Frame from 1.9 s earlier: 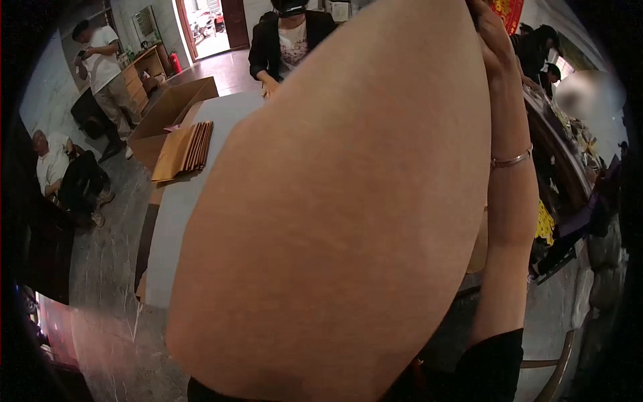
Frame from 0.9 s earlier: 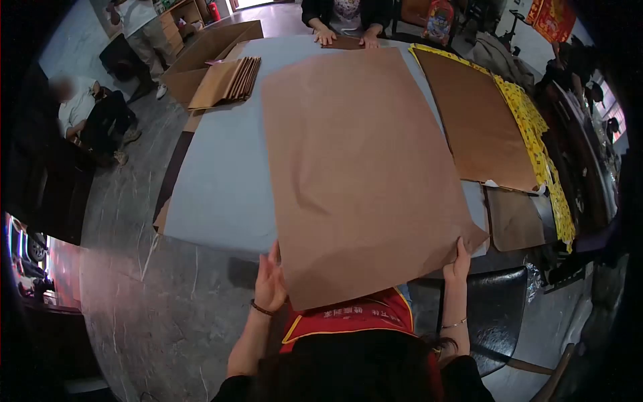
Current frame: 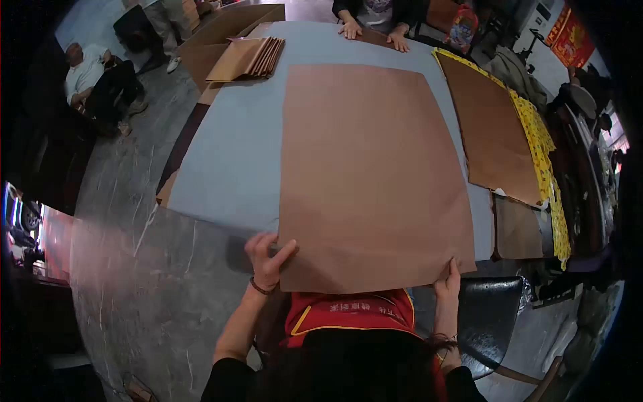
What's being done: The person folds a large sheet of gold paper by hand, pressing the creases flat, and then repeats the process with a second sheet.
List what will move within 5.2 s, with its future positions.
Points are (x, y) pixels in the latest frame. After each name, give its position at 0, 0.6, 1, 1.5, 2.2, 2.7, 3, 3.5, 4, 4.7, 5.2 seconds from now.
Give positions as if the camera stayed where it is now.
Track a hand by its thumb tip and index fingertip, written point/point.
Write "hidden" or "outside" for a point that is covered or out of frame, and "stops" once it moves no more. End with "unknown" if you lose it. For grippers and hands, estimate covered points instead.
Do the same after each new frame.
large gold paper sheet with brown backing: (370, 176) (381, 185) (385, 177) (386, 174) (379, 151) (379, 140) (377, 143) (384, 144) (391, 151) (374, 146) (366, 146)
left hand: (289, 250)/(292, 241) (277, 250)/(288, 243) (258, 232)/(272, 226) (241, 227)/(252, 227) (304, 114)/(303, 119) (307, 101)/(306, 104) (306, 105)/(303, 109) (307, 105)/(302, 109) (301, 108)/(296, 111) (307, 109)/(297, 94) (298, 107)/(292, 93)
right hand: (455, 257)/(449, 250) (476, 268)/(466, 258) (471, 252)/(472, 238) (475, 254)/(472, 253) (459, 164)/(457, 157) (455, 152)/(452, 149) (452, 151)/(450, 150) (460, 134)/(458, 136) stops

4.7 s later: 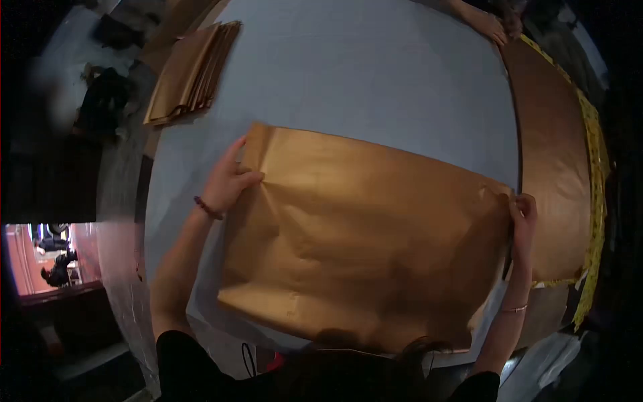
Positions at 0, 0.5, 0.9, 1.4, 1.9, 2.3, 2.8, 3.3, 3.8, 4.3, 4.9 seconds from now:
large gold paper sheet with brown backing: (367, 241) (354, 242) (353, 243) (353, 244) (355, 248) (373, 250) (394, 259) (377, 266) (362, 274) (350, 275) (335, 288)
left hand: (257, 173)/(244, 138) (241, 173)/(231, 146) (242, 180)/(235, 147) (242, 184)/(239, 149) (247, 185)/(258, 161) (252, 188)/(259, 163) (277, 187)/(305, 170) (276, 189)/(308, 172) (275, 186)/(306, 170) (285, 195)/(307, 173) (252, 312)/(225, 295)
right hand: (514, 202)/(515, 197) (514, 201)/(515, 199) (515, 202)/(514, 201) (514, 202)/(514, 200) (514, 203)/(511, 199) (510, 205)/(511, 197) (514, 204)/(514, 197) (463, 239)/(478, 216) (371, 352)/(366, 321) (369, 360)/(359, 335) (365, 363)/(357, 336)

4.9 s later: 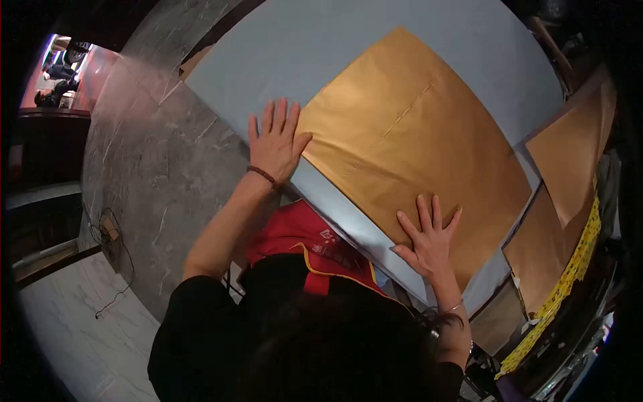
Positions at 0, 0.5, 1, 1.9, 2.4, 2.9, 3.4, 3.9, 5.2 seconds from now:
large gold paper sheet with brown backing: (422, 149) (439, 159) (448, 170) (447, 182) (448, 178) (445, 179) (439, 174) (434, 169) (439, 176)
left hand: (314, 141)/(303, 109) (356, 176)/(365, 144) (391, 222)/(408, 186) (385, 234)/(405, 188) (386, 234)/(405, 190) (388, 238)/(406, 188) (389, 223)/(407, 189) (390, 231)/(408, 189) (390, 230)/(408, 189)
right hand: (391, 247)/(399, 213) (394, 248)/(403, 215) (399, 248)/(407, 214) (465, 297)/(470, 291) (458, 293)/(463, 289) (459, 291)/(463, 290) (460, 291)/(464, 290) (461, 290)/(465, 289) (432, 270)/(461, 270)

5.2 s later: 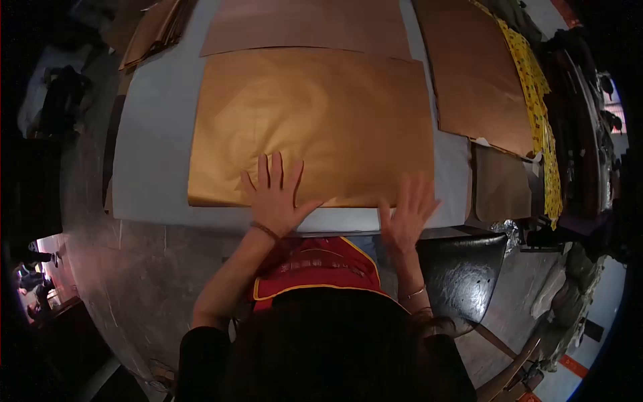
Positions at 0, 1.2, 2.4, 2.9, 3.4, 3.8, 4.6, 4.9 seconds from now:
large gold paper sheet with brown backing: (313, 129) (282, 152) (304, 136) (289, 151) (303, 147) (305, 135) (280, 134) (279, 132)
left hand: (317, 202)/(298, 160) (191, 201)/(170, 187) (242, 135)/(235, 119) (194, 197)/(173, 182) (205, 194)/(185, 176) (358, 170)/(358, 141) (217, 94)/(207, 77) (218, 95)/(208, 77)
right hand: (383, 202)/(408, 179) (331, 223)/(329, 187) (332, 227)/(330, 188) (328, 222)/(331, 186) (323, 225)/(328, 188) (325, 223)/(331, 187) (294, 228)/(295, 191) (266, 184)/(276, 147)

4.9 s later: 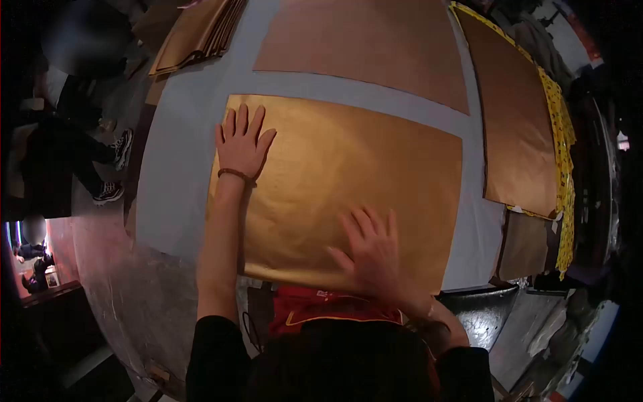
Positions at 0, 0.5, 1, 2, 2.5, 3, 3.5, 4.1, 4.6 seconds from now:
large gold paper sheet with brown backing: (340, 193) (339, 192) (335, 204) (313, 215) (314, 210) (325, 204) (326, 203) (322, 211) (322, 209)
left hand: (270, 133)/(258, 109) (270, 132)/(258, 108) (270, 132)/(257, 107) (277, 256)/(259, 232) (324, 282)/(319, 254) (215, 232)/(185, 225) (213, 230)/(201, 227) (219, 247)/(225, 242) (213, 248)/(219, 238)
right hand: (324, 250)/(337, 211) (385, 134)/(403, 112) (345, 256)/(353, 226) (403, 260)/(420, 238) (403, 260)/(421, 238) unknown

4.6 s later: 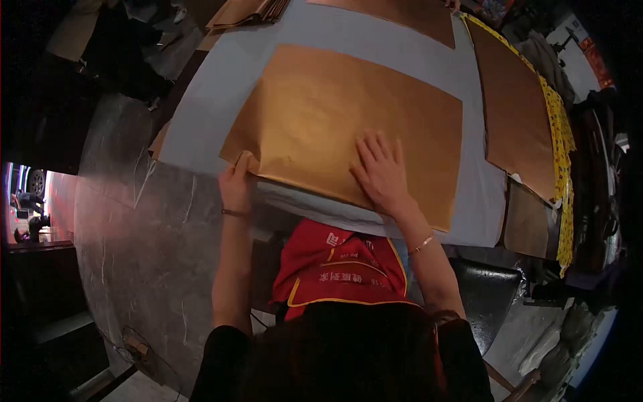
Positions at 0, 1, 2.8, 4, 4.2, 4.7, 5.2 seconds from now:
large gold paper sheet with brown backing: (352, 129) (386, 121) (391, 134) (385, 138) stops
left hand: (244, 153)/(251, 151) (398, 174)/(410, 154) (320, 173)/(334, 154) (323, 186)/(329, 167) (326, 185)/(335, 165) (320, 183)/(328, 165) (295, 158)/(305, 139)
right hand: (357, 166)/(364, 140) (350, 176)/(356, 143) (412, 169)/(399, 148) (402, 206)/(401, 186) (401, 207)/(401, 185) (403, 204)/(404, 181) (400, 201)/(405, 180)

